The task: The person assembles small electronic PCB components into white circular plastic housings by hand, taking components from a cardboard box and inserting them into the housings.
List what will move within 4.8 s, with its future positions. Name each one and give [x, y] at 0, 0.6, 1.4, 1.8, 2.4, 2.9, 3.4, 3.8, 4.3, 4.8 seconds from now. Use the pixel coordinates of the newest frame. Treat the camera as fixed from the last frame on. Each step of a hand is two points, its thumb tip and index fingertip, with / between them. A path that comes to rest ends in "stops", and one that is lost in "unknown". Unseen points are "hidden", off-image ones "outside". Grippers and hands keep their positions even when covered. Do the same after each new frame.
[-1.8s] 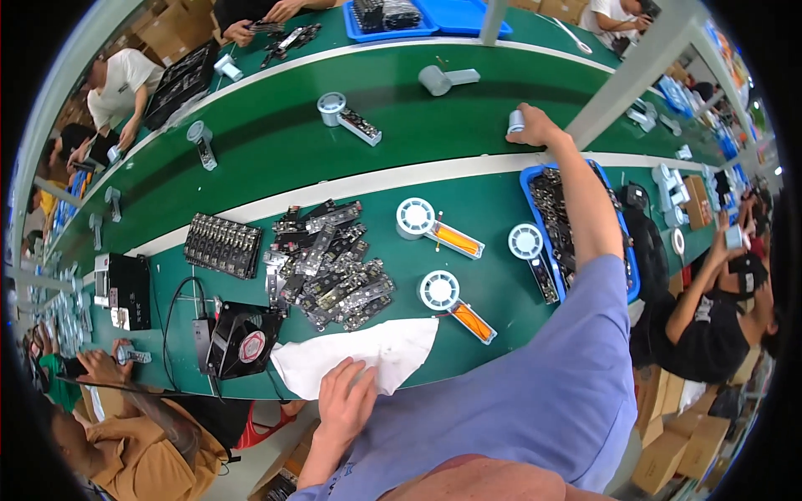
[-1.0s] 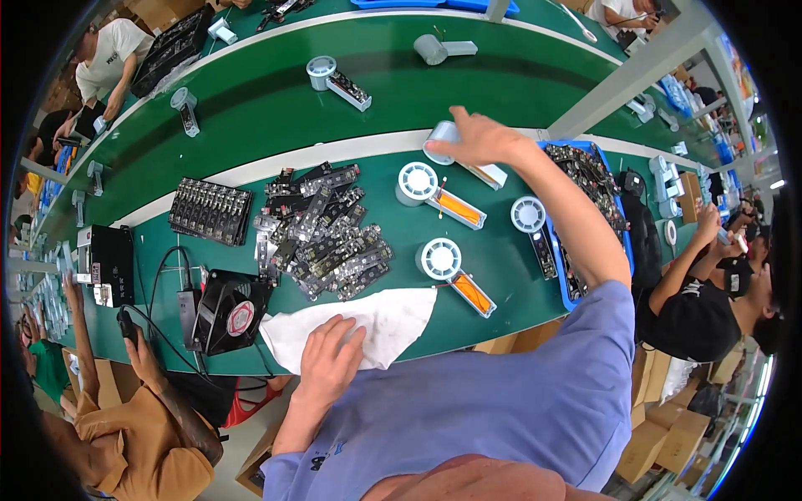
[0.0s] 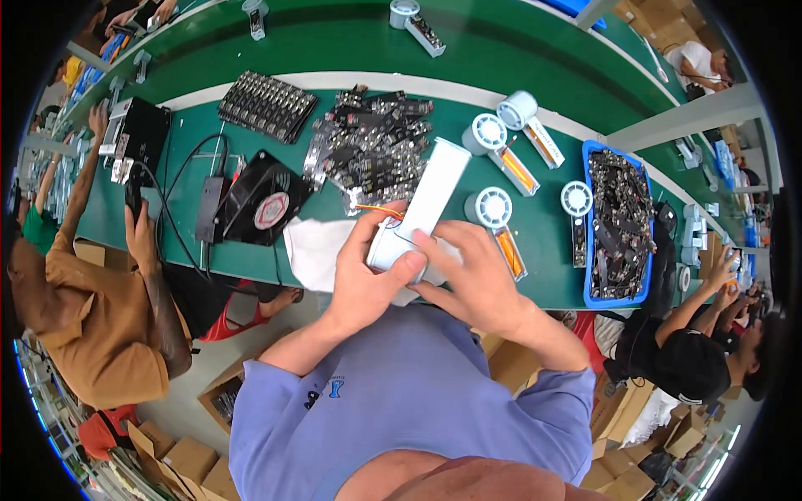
light blue fan housing with orange battery: [417, 210] [377, 279] [376, 280] [374, 279] [379, 279] [379, 278] hidden hidden hidden hidden
narrow black circuit board: hidden hidden [386, 161] [434, 246] [423, 264] [421, 263] [421, 265] stops
left hand: [418, 258]/[392, 202] [368, 287]/[378, 247] [391, 273]/[391, 259] [394, 267]/[396, 256] [396, 264]/[395, 258] stops
right hand: [429, 278]/[428, 225] [507, 231]/[521, 207] [385, 167]/[389, 145] [420, 246]/[417, 219] [412, 268]/[409, 246] [413, 268]/[412, 248] [414, 269]/[413, 250] stops

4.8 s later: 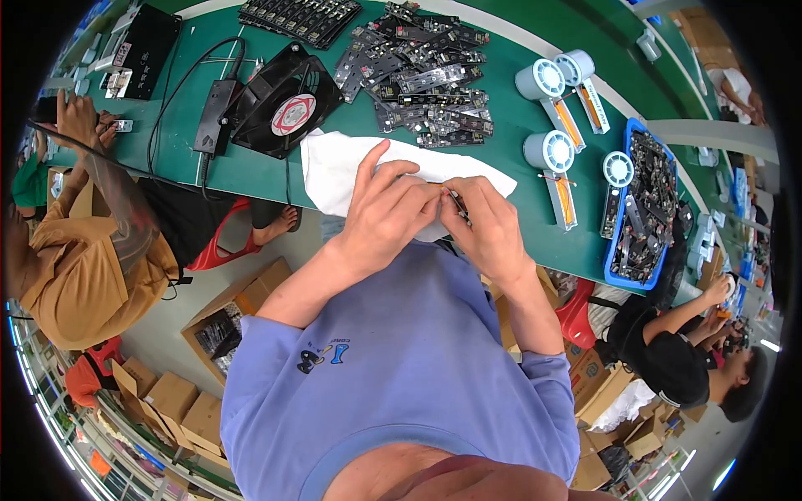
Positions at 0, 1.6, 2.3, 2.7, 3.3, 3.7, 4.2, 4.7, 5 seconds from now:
narrow black circuit board: [459, 205] [465, 195] [472, 188] [468, 190] [463, 195] [460, 198] [456, 200] [430, 243] [423, 226]
left hand: [428, 199]/[434, 192] [433, 204]/[437, 201] [411, 213]/[427, 205] [412, 210]/[428, 200] [432, 195]/[435, 190] [432, 197]/[435, 192] [434, 201]/[441, 192] [424, 216]/[431, 206] [421, 239]/[424, 222]
right hand: [446, 199]/[450, 185] [454, 198]/[456, 183] [463, 192]/[463, 177] [457, 194]/[457, 179] [453, 204]/[455, 184] [451, 207]/[451, 187] [449, 208]/[449, 192] [441, 219]/[438, 207] [437, 218]/[436, 207]

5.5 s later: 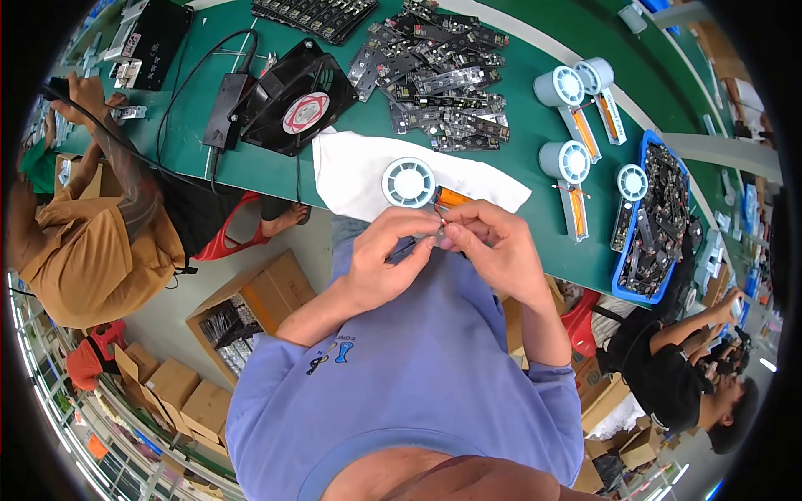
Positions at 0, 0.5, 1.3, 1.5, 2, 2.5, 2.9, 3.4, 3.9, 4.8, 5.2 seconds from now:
light blue fan housing with orange battery: [432, 192] [432, 192] [429, 200] [425, 187] [444, 195] [439, 191] [434, 189] [432, 189] [447, 197] outside outside
narrow black circuit board: [426, 238] [428, 238] [437, 218] [449, 233] [491, 217] [481, 205] [475, 199] [453, 192] [461, 203] outside outside
light blue fan housing: [633, 18] [633, 18] [633, 18] [633, 18] [633, 18] [633, 18] [633, 18] [633, 18] [633, 18] [633, 18] outside
left hand: [429, 241]/[433, 223] [431, 247]/[435, 223] [420, 233]/[402, 210] [425, 226]/[415, 204] [435, 194]/[437, 183] [423, 200]/[434, 184] [409, 204]/[428, 192] [422, 201]/[432, 183] [437, 203]/[442, 186] [415, 211]/[421, 190] [416, 212]/[422, 190]
right hand: [451, 228]/[446, 215] [451, 237]/[446, 223] [450, 219]/[459, 199] [437, 236]/[462, 201] [474, 221]/[490, 197] [467, 216]/[478, 190] [468, 211]/[478, 186] [459, 209]/[464, 181] [466, 209]/[469, 178] outside outside

